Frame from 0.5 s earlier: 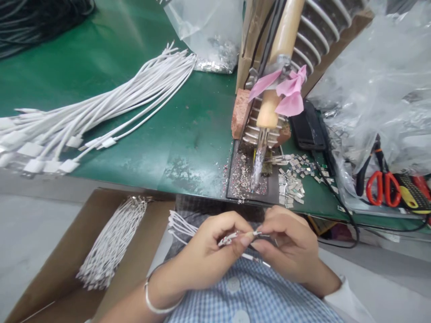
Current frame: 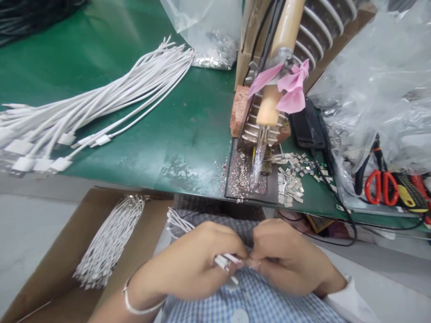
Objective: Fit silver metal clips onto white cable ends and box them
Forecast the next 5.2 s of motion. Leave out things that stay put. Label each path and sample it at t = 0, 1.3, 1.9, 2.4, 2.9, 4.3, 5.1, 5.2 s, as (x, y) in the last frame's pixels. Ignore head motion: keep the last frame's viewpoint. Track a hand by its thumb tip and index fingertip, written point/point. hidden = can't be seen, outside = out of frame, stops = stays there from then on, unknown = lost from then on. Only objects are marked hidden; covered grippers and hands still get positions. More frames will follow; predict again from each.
red-handled scissors: (381, 182) (381, 182) (323, 217) (270, 248) (260, 241) (256, 239) stops
small bunch of white cables: (199, 239) hidden (174, 257) (177, 251) (190, 239) (191, 235) stops
right hand: (252, 255)/(258, 268) (392, 172)/(395, 180) unknown

